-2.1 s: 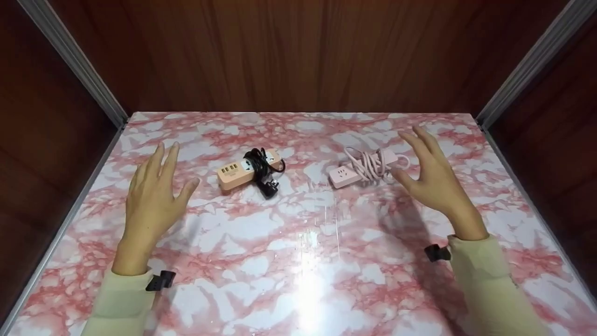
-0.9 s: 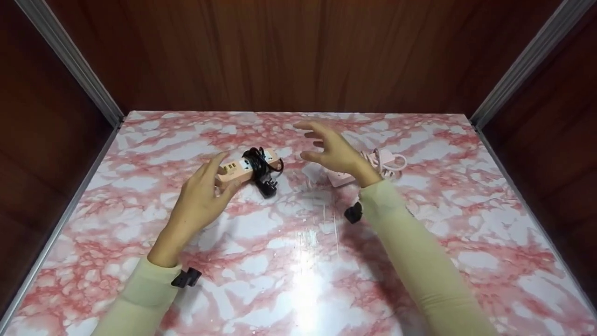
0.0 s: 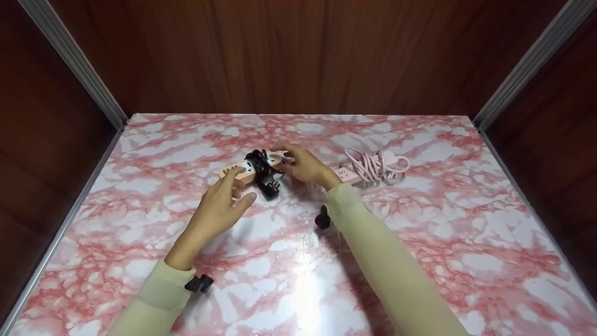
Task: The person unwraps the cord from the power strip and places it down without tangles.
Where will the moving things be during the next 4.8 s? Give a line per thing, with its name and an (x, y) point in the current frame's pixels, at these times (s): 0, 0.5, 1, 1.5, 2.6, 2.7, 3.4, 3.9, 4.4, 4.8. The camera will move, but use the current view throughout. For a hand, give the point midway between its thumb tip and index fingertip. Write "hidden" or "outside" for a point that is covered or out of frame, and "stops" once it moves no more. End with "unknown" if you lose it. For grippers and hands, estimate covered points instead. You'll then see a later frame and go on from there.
orange power strip with black cord: (251, 168) (251, 168) (249, 168) (246, 169) (247, 167) (247, 167) (279, 151) (304, 151) (314, 147) (325, 146)
left hand: (255, 177) (258, 181) (256, 184) (255, 185) (260, 194) (259, 194) (278, 185) (296, 181) (302, 180) (300, 175)
right hand: (279, 155) (276, 158) (275, 163) (271, 165) (268, 165) (268, 164) (303, 151) (330, 153) (341, 149) (353, 148)

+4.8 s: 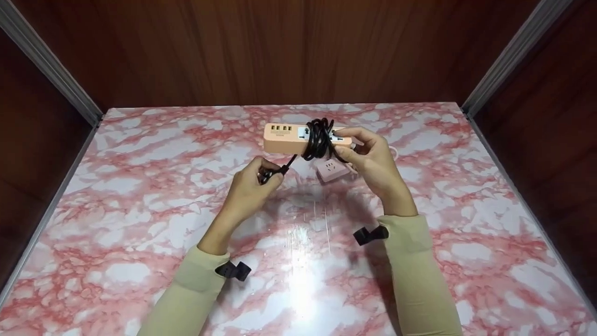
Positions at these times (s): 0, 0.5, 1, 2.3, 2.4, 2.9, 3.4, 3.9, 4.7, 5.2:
orange power strip with black cord: (307, 140) (301, 153) (299, 154) (301, 149) (300, 149) (303, 143) (304, 142) (304, 140) (302, 143) (300, 144)
left hand: (285, 169) (271, 157) (251, 133) (242, 119) (242, 119) (241, 121) (246, 131) (243, 148) (231, 183) (234, 203)
right hand: (339, 140) (337, 149) (335, 154) (334, 149) (334, 149) (336, 144) (337, 142) (338, 142) (335, 144) (333, 144)

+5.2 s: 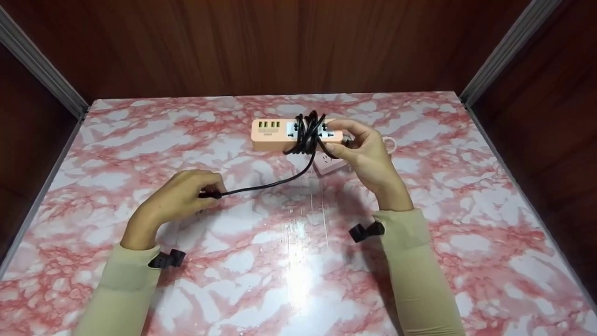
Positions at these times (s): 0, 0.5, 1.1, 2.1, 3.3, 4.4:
left hand: (228, 197) (223, 206) (221, 201) (240, 180) (258, 169) (282, 176)

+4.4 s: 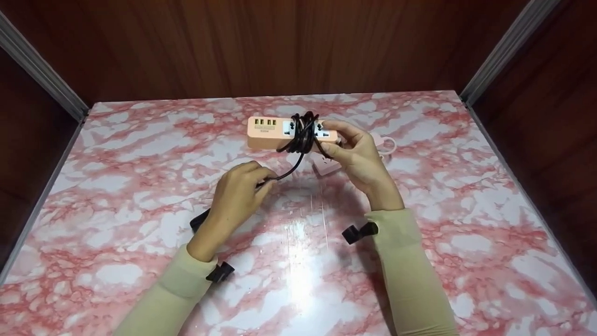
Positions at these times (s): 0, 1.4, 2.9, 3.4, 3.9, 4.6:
left hand: (280, 178) (250, 153) (231, 147) (194, 158) (179, 187) (180, 194)

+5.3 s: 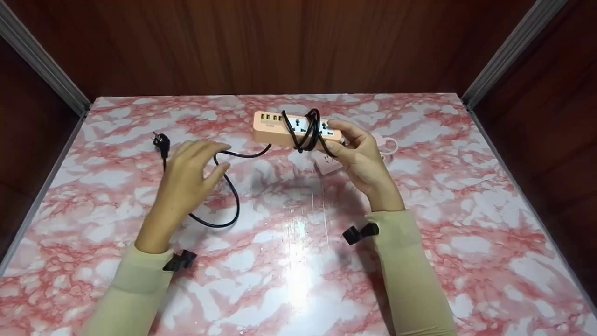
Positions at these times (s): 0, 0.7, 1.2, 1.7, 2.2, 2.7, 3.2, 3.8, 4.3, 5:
orange power strip with black cord: (297, 130) (295, 130) (295, 132) (293, 133) (291, 135) (287, 139) (291, 138) stops
left hand: (233, 153) (251, 156) (255, 161) (253, 161) (249, 156) (238, 142) (235, 127) (235, 136) (232, 164) (224, 183)

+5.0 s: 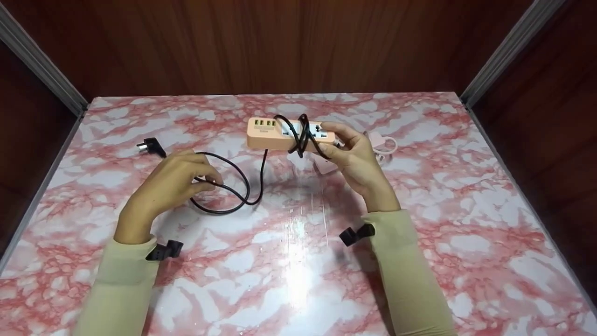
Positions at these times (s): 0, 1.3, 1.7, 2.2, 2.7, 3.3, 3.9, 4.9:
left hand: (222, 184) (186, 181) (219, 179) (244, 164) (257, 164) (261, 167) (255, 162) (236, 134)

